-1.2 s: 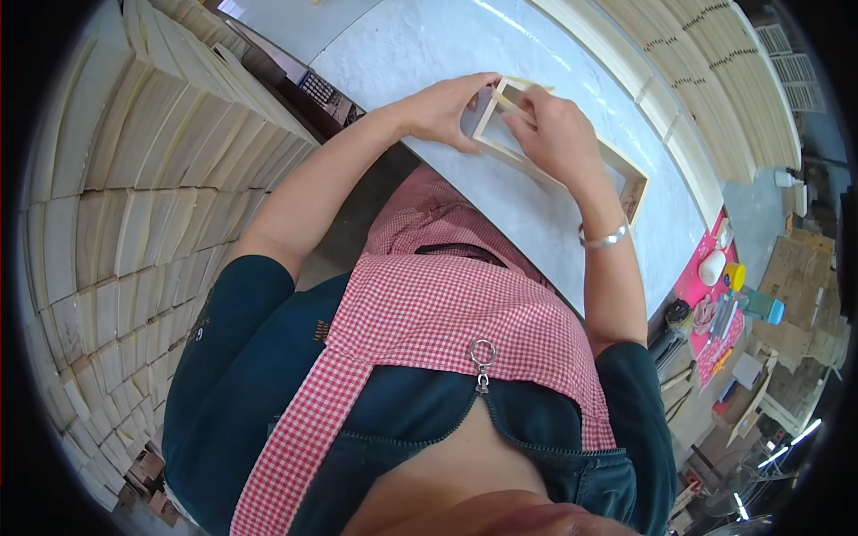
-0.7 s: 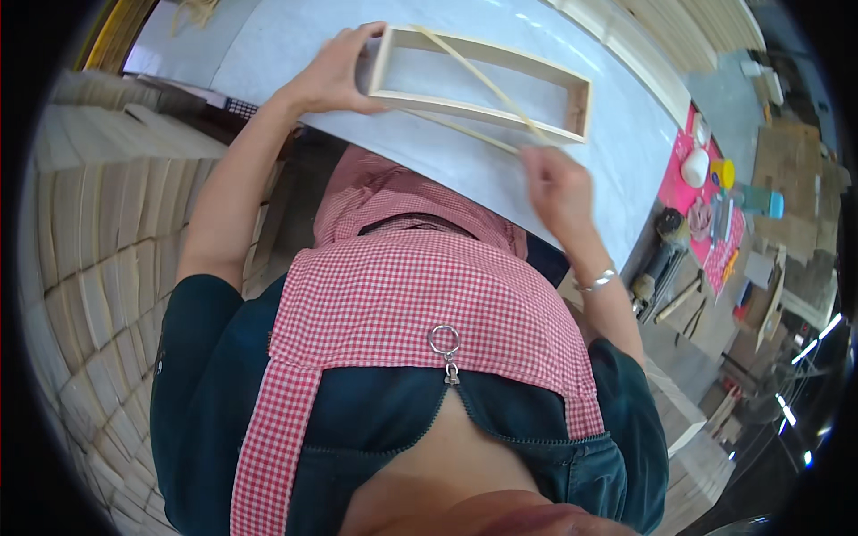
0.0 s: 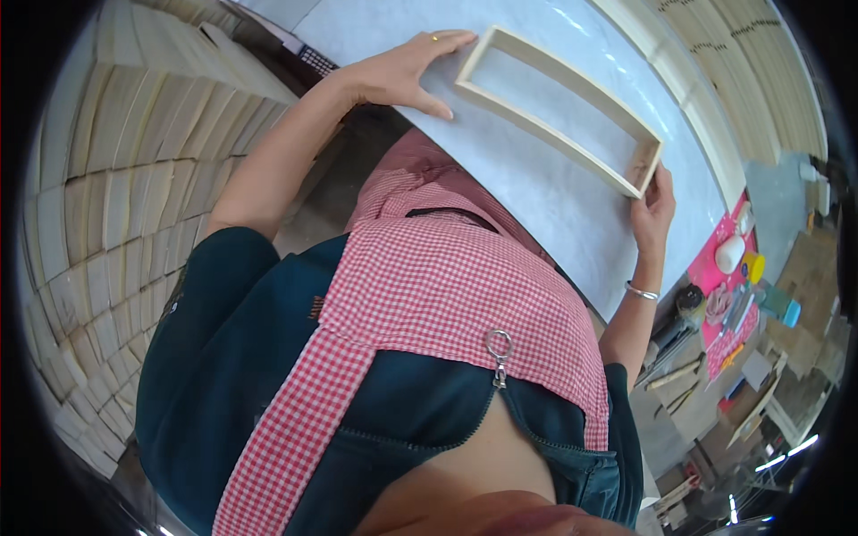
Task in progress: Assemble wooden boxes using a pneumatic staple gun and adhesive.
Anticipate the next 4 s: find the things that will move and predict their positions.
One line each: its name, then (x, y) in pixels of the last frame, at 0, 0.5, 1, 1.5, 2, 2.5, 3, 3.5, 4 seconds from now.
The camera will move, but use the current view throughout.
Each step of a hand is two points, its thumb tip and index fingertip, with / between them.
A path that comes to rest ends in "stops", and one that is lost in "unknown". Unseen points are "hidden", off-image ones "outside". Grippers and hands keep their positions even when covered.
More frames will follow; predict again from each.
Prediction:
wide tan rubber band: (547, 135) (541, 134) (546, 138) (548, 135) (552, 132) (524, 120) (538, 122) (543, 127) (549, 131)
white glue bottle with red nozzle: (729, 253) (729, 253) (729, 253) (735, 255) (680, 186) (555, 124) (563, 95) (588, 82) (655, 159)
left hand: (451, 86)/(470, 34) (447, 68)/(451, 67) (445, 69)/(454, 60) (452, 72)/(460, 51) (482, 88)/(477, 54) (485, 88)/(483, 59) (483, 90)/(482, 60) unknown
right hand: (632, 185)/(645, 153) (629, 180)/(643, 151) (641, 186)/(657, 165) (727, 243)/(730, 264) (691, 205)/(707, 197) (547, 136)/(600, 107) (551, 106)/(601, 79) (574, 92)/(624, 72) (634, 157)/(681, 153)

